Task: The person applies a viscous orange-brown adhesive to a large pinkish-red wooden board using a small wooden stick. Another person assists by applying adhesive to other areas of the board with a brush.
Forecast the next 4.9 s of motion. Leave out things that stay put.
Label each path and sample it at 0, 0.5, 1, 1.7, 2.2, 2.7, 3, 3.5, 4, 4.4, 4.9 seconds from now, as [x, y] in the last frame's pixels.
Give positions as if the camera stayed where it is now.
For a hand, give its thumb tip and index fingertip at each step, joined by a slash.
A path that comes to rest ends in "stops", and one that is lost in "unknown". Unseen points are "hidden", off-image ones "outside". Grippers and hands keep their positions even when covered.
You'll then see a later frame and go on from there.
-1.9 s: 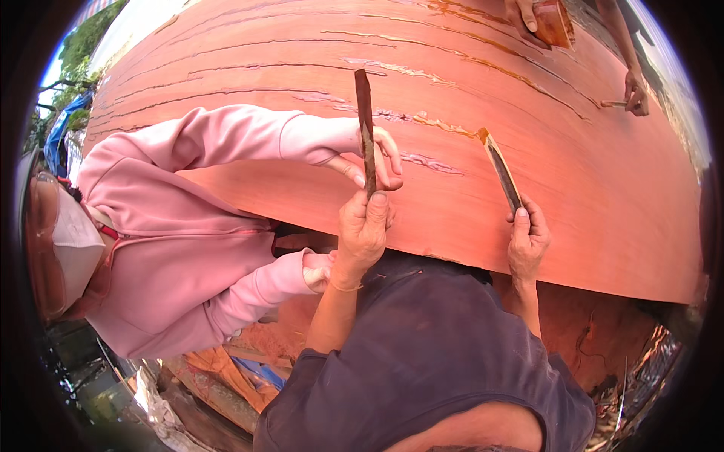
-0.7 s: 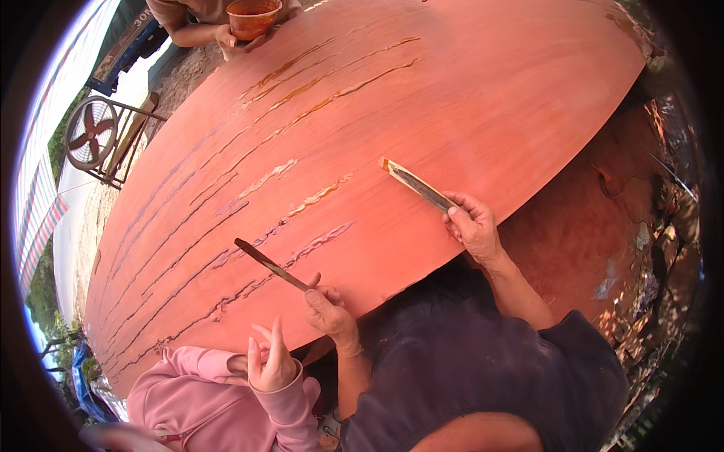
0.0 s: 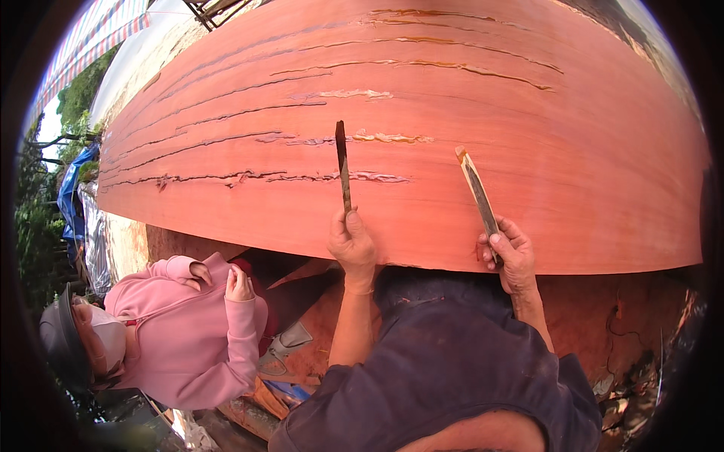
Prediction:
dark brown wooden stick: [344, 169] [316, 185] [291, 199] [286, 198] [287, 209] [288, 196] [292, 195] [333, 191] [415, 198] [386, 172] [351, 173]
pale split bamboo stick: [480, 199] [496, 211] [550, 173] [575, 151] [576, 179] [534, 178] [534, 188] [536, 192] stops
left hand: [350, 212]/[353, 207] [337, 211]/[342, 213] [323, 215]/[330, 211] [317, 214]/[327, 210] [325, 222]/[337, 218] [326, 219]/[345, 212] [325, 224]/[345, 218] [348, 224]/[352, 211] [379, 222]/[377, 209] [365, 210]/[365, 199] [342, 216]/[338, 205]
right hand: [493, 233]/[488, 216] [516, 242]/[510, 231] [571, 205]/[564, 196] [588, 179]/[584, 173] [582, 208]/[578, 200] [551, 211]/[545, 202] [550, 218]/[545, 208] [548, 223]/[544, 214] [554, 225]/[550, 212] stops

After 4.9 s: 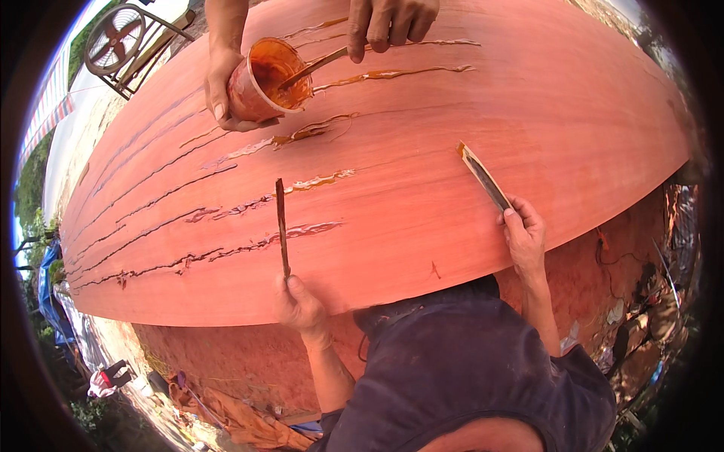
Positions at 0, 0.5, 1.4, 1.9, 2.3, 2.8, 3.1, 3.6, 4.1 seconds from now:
dark brown wooden stick: [283, 231] [275, 240] [261, 249] [263, 253] [265, 251] [263, 250] [265, 245] [278, 243] [280, 230]
pale split bamboo stick: [486, 180] [478, 157] [506, 70] [490, 66] [477, 66] [461, 69] [489, 71] [475, 164] [404, 173]
left hand: [289, 276]/[282, 266] [283, 282]/[282, 270] [276, 282]/[281, 277] [277, 284]/[283, 278] [278, 284]/[283, 278] [275, 282]/[282, 278] [277, 282]/[284, 275] [283, 282]/[290, 276] [285, 277]/[289, 270]
right hand: [508, 209]/[501, 195] [503, 185]/[494, 174] [529, 85]/[522, 81] [513, 82]/[507, 78] [502, 81]/[497, 77] [482, 73]/[476, 72] [513, 88]/[507, 86] [513, 176]/[506, 173] [439, 183]/[429, 173]

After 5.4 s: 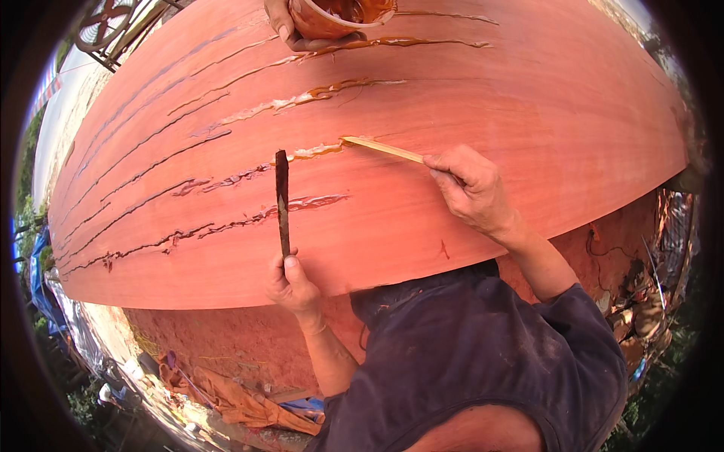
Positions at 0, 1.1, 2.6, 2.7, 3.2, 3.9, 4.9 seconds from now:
dark brown wooden stick: [283, 206] [471, 264] [284, 192] [283, 188] [276, 181] [289, 183] [301, 193]
pale split bamboo stick: [390, 149] [417, 170] [372, 113] [372, 113] [345, 118] [403, 137] [443, 154]
left hand: [285, 256]/[291, 247] [422, 369]/[432, 318] [297, 254]/[296, 243] [296, 251]/[295, 240] [290, 243]/[290, 232] [301, 248]/[302, 237] [314, 258]/[312, 243]
right hand: [436, 171]/[430, 161] [465, 192]/[458, 180] [412, 131]/[400, 124] [410, 130]/[398, 123] [381, 133]/[368, 126] [453, 153]/[437, 145] [487, 180]/[470, 165]

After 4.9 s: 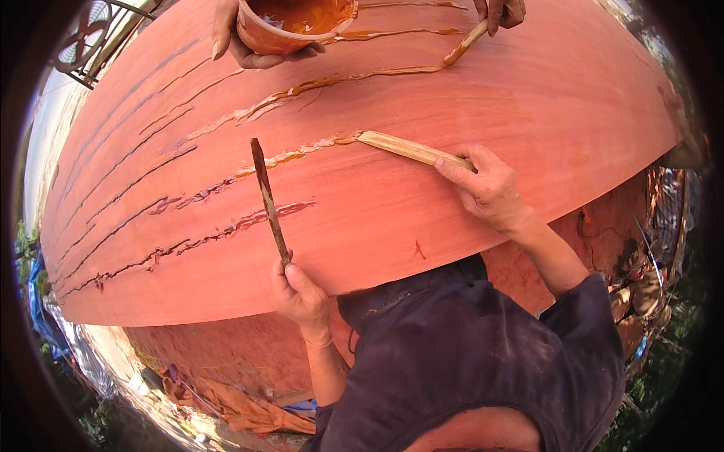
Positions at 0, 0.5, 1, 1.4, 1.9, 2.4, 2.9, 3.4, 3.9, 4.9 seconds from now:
dark brown wooden stick: [269, 202] [269, 202] [268, 203] [269, 204] [271, 203] [292, 196] [285, 201] stops
pale split bamboo stick: [412, 150] [391, 167] [404, 162] [418, 158] [415, 146] [414, 134] [387, 67] [423, 63] [397, 64] [423, 143]
right hand: [461, 174]/[441, 160] [443, 197]/[433, 180] [443, 181]/[435, 165] [462, 174]/[449, 166] [458, 168]/[451, 152] [455, 167]/[452, 150] [433, 75]/[419, 71] [458, 82]/[448, 75] [433, 79]/[422, 73] [470, 155]/[455, 150]

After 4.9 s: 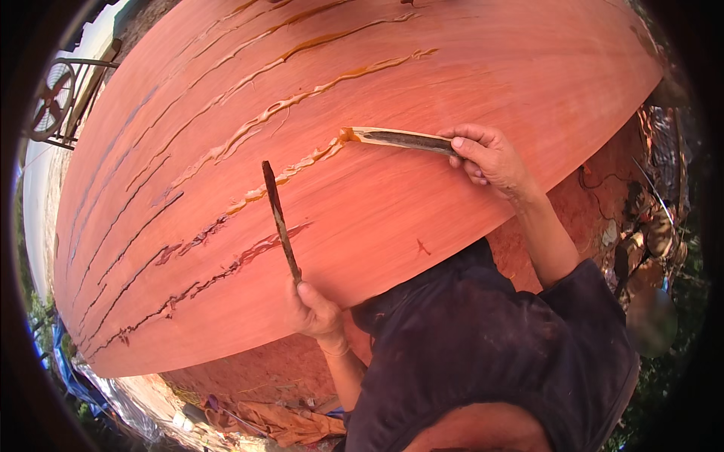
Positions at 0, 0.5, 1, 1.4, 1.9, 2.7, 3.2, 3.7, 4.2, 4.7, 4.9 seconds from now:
pale split bamboo stick: [404, 139] [404, 141] [433, 135] [399, 150] [410, 153] [431, 146] [432, 142] [400, 144] [353, 143] [414, 129] [430, 130]
right hand: [455, 141]/[438, 139] [457, 160]/[445, 148] [477, 163]/[468, 152] [448, 175]/[439, 162] [458, 178]/[448, 165] [472, 171]/[464, 162] [474, 172]/[468, 163] [451, 163]/[443, 153] [408, 143]/[393, 138] [458, 149]/[445, 143] [475, 151]/[465, 140]

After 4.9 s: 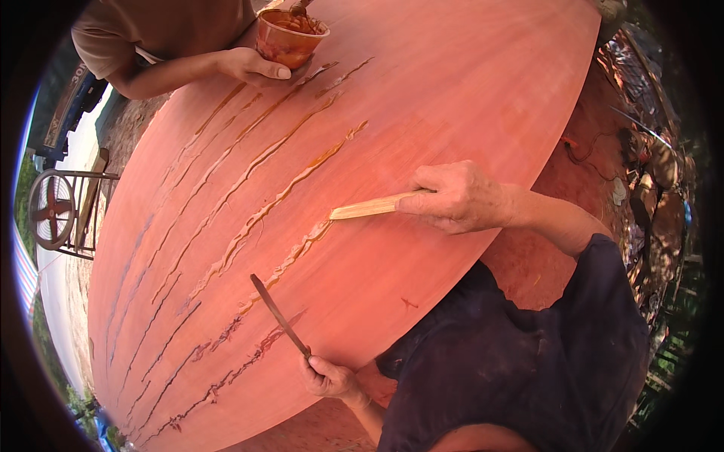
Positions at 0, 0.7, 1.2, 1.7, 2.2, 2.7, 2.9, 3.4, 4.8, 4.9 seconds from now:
pale split bamboo stick: [374, 207] [406, 110] [379, 106] [368, 114] [356, 114] [352, 125] [356, 119] [322, 97] [267, 148] [268, 146]
right hand: [421, 208]/[408, 204] [442, 113]/[432, 111] [419, 109]/[408, 111] [406, 117]/[395, 117] [404, 128]/[389, 115] [400, 139]/[388, 126] [395, 125]/[387, 116] [350, 70]/[353, 72] [299, 119]/[302, 122] [302, 117]/[303, 120]

